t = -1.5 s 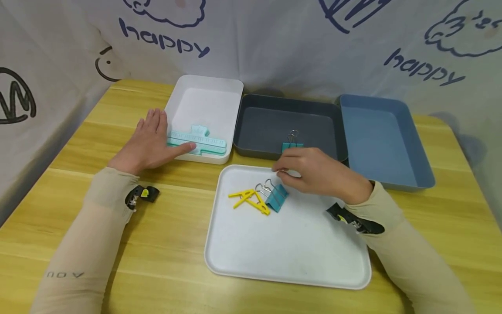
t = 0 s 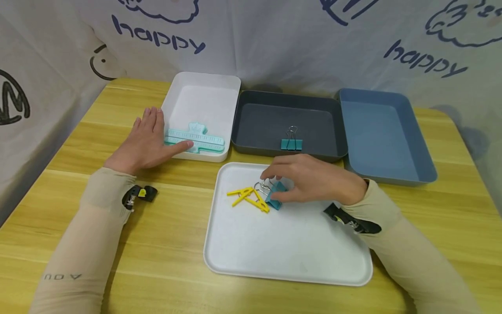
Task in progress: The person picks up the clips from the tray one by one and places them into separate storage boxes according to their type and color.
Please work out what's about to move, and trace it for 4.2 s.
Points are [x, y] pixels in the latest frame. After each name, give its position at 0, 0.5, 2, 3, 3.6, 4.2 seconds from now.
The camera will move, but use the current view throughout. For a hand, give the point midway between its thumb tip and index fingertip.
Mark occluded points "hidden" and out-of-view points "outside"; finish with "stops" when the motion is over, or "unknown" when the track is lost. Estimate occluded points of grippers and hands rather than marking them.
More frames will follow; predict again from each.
right hand: [265, 190] [266, 190] [271, 197] stops

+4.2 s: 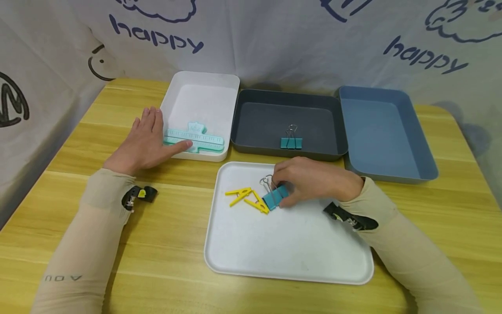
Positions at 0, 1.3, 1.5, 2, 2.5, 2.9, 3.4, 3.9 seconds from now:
teal binder clip: [274, 195] [274, 191] [275, 189] [277, 184] [284, 176] [288, 170] [293, 164] [298, 157]
right hand: [273, 197] [275, 193] [276, 192] [279, 187] [286, 180] [290, 175] [294, 169] [298, 162]

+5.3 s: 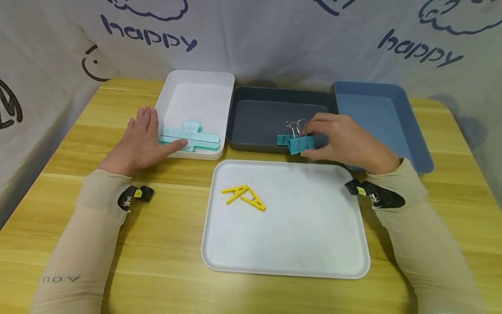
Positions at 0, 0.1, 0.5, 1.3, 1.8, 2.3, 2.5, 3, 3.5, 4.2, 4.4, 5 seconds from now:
teal binder clip: [300, 142] [301, 142] [305, 138] [309, 134] [310, 130] [309, 126] [310, 128] [310, 129] [310, 130] [309, 134] stops
right hand: [298, 148] [299, 147] [302, 144] [305, 140] [307, 136] [306, 133] [306, 134] [307, 135] [307, 135] [306, 139] stops

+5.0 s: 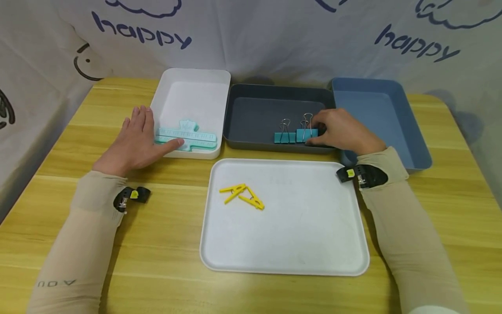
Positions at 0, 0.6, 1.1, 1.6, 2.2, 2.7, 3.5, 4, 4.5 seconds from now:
right hand: [304, 139] [304, 140] [304, 140] [306, 135] [304, 133] [296, 139] [275, 162] [263, 176] [256, 187]

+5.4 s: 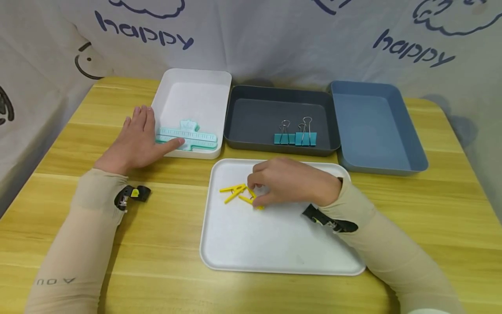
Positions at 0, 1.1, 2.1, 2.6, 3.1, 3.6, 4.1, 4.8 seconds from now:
yellow clothespin: [250, 199] [250, 198] [252, 199] [253, 199] [255, 201] [257, 199] [258, 198] [259, 192]

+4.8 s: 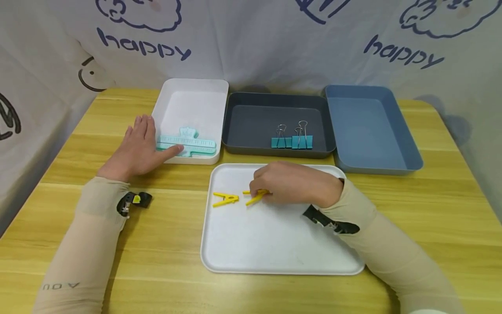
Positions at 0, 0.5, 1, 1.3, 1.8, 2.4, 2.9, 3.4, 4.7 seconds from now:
yellow clothespin: [257, 195] [258, 192] [259, 188] [262, 186] [264, 183] [266, 180] [269, 176] [273, 172] [281, 162]
right hand: [256, 198] [257, 196] [260, 192] [261, 190] [264, 188] [267, 185] [270, 180] [274, 177] [282, 168]

